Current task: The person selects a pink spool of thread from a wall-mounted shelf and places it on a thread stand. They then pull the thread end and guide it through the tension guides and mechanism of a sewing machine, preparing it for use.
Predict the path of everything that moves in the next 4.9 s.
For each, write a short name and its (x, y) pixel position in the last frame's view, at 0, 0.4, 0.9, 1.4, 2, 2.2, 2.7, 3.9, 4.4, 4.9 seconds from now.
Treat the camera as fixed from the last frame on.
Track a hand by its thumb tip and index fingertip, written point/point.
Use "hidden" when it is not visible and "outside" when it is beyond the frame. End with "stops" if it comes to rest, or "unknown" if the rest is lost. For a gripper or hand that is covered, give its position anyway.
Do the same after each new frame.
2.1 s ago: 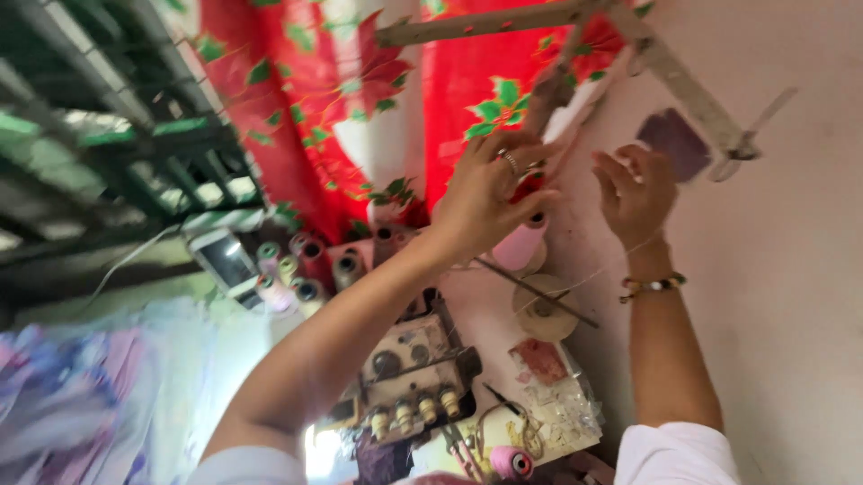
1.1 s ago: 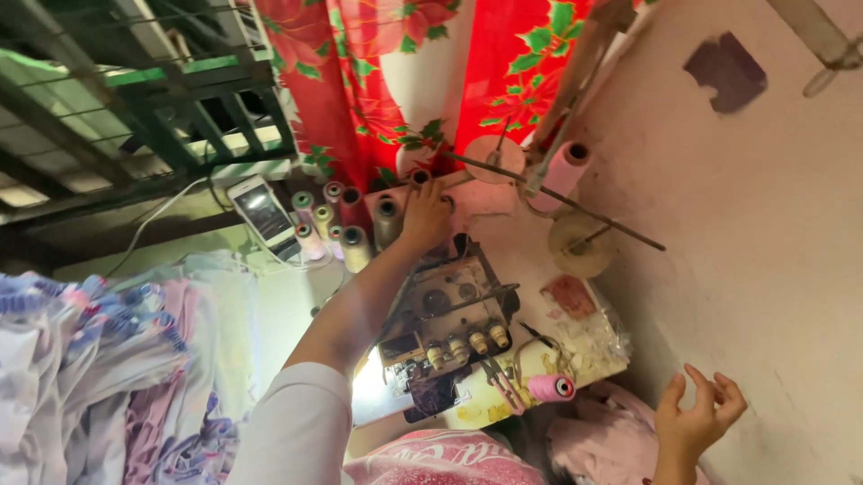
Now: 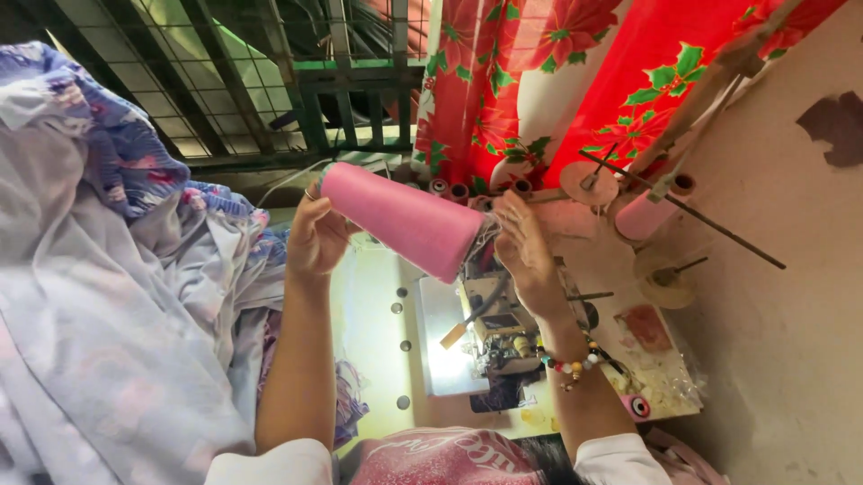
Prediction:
large pink thread cone: (402, 221) (391, 215) (391, 207) (362, 145) (356, 237) (349, 237) (357, 243) (431, 216) (817, 259) outside
left hand: (328, 197)/(333, 180) (318, 196)/(320, 181) (318, 192)/(324, 174) (311, 184)/(319, 174) (338, 174)/(354, 164) (345, 164)/(365, 158) (340, 163)/(358, 154) (398, 161)/(411, 145) (611, 309)/(597, 289) (739, 366)/(738, 364)
right hand: (500, 237)/(506, 197) (519, 240)/(505, 240) (457, 261)/(466, 256) (448, 340)/(442, 339) (645, 280)/(638, 279) (677, 300)/(664, 290) (478, 312)/(479, 298) (464, 336)/(474, 293) (646, 342)/(654, 342) (809, 304)/(817, 310)

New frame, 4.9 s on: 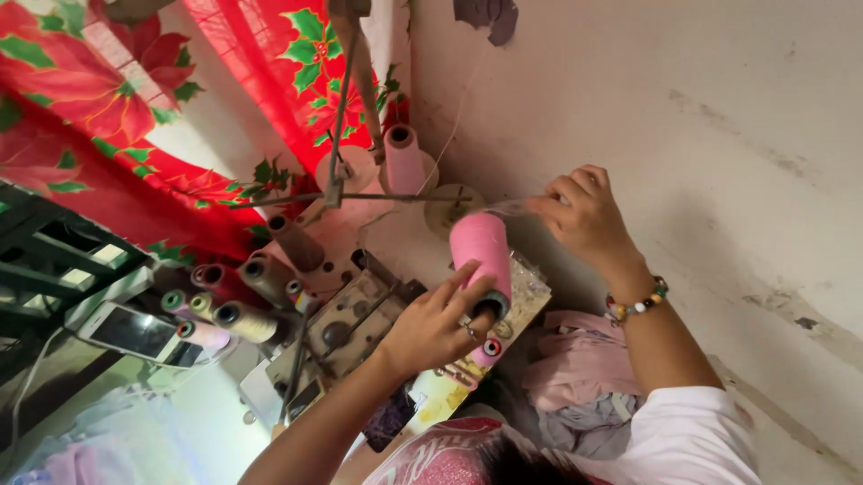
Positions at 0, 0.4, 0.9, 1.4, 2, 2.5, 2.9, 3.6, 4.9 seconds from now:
large pink thread cone: (481, 263) (489, 186) (467, 188) (468, 191) (460, 195) stops
left hand: (489, 319)/(489, 316) (500, 243)/(497, 234) (464, 188)/(456, 173) (467, 190)/(457, 175) (535, 320)/(530, 276) (492, 191)/(490, 166) (583, 192)/(563, 175) (565, 126)/(518, 163) (554, 136)/(517, 156)
right hand: (529, 203)/(538, 204) (552, 151)/(543, 153) (541, 147)/(548, 133) (542, 135)/(551, 124) (469, 106)/(474, 87) (529, 138)/(529, 155) (653, 144)/(634, 174) (666, 234)/(643, 243) (563, 164)/(566, 132)

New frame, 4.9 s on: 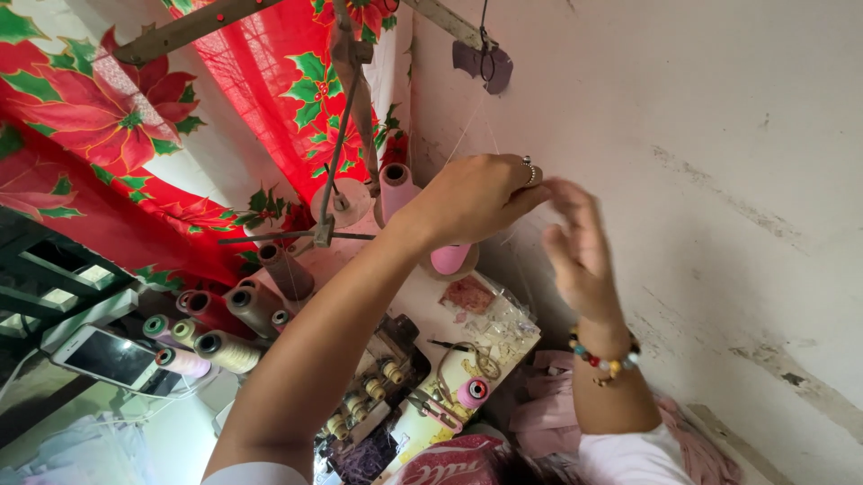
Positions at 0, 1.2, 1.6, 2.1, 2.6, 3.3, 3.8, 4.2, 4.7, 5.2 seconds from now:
left hand: (540, 189)/(505, 205) (484, 121)/(466, 132) (476, 141)/(468, 146) (481, 149)/(478, 143) (451, 170)/(465, 124) (495, 168)/(475, 147) (477, 219)/(475, 222) (487, 278)/(510, 250) (229, 476)/(217, 437) outside
right hand: (548, 217)/(552, 185) (506, 146)/(502, 162) (470, 171)/(476, 163) (483, 137)/(476, 128) (515, 106)/(511, 109) (501, 131)/(497, 135) (509, 118)/(506, 123) (504, 152)/(515, 156) (616, 294)/(608, 287) (462, 392)/(476, 373)

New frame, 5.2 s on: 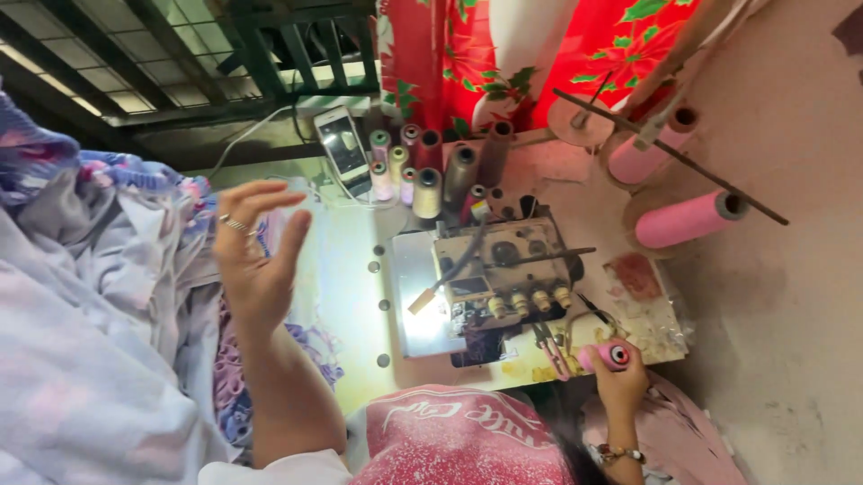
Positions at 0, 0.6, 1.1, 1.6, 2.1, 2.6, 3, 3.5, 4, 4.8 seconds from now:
small bright pink thread spool: (604, 357) (426, 274) (361, 192) (386, 199) stops
small pale pink thread spool: (382, 182) (382, 182) (382, 182) (382, 182) (368, 157) (330, 164) (379, 223) (464, 265) (530, 310) (638, 160)
left hand: (306, 210)/(301, 199) (430, 288)/(440, 258) (382, 208)/(363, 195) (393, 210)/(384, 192) (380, 155)/(372, 151) (306, 138)/(323, 105) (365, 197)/(399, 158) (462, 234)/(477, 207) (545, 320)/(548, 280) (509, 119)/(504, 98)
right hand: (592, 352)/(613, 346) (472, 274)/(479, 220) (485, 323)/(481, 300) (554, 327)/(551, 303) (558, 329)/(558, 306) (483, 272)/(480, 255) (405, 201)/(408, 168) (545, 250)/(536, 254) (514, 334)/(549, 294) (610, 165)/(651, 146)

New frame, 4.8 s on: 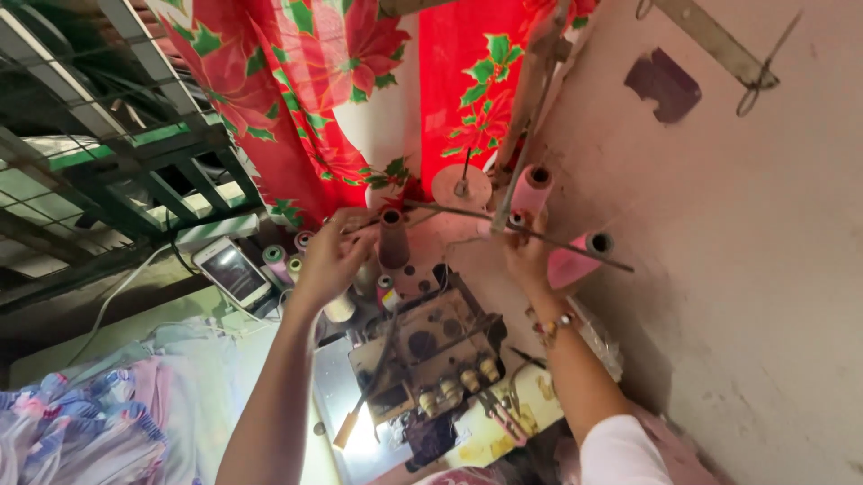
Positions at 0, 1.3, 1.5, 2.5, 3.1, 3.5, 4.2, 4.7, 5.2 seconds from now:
small pale pink thread spool: (516, 225) (458, 176) stops
left hand: (381, 235)/(372, 214) (456, 119)/(468, 139) (453, 121)/(466, 140) (436, 114)/(442, 128) (440, 119)/(437, 109) (430, 123)/(424, 130) (436, 138)/(431, 129) (434, 147)/(443, 131) (426, 108)/(427, 105)
right hand: (497, 231)/(525, 208) (470, 142)/(476, 126) (480, 104)/(485, 93) (457, 146)/(456, 142) (434, 91)/(437, 97) (439, 116)/(442, 118) (434, 140)/(435, 136) (442, 120)/(440, 126) (441, 122)/(440, 128)

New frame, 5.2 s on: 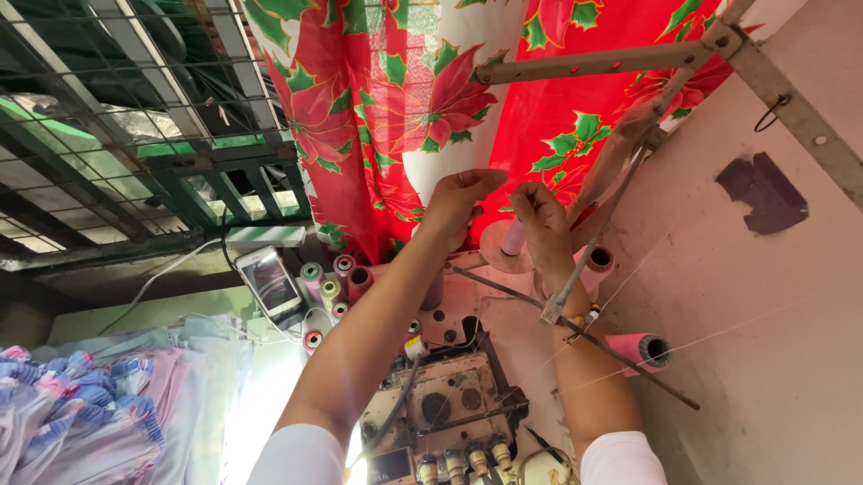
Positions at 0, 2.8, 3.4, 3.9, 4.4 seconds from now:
left hand: (502, 176)/(503, 171) outside outside outside outside

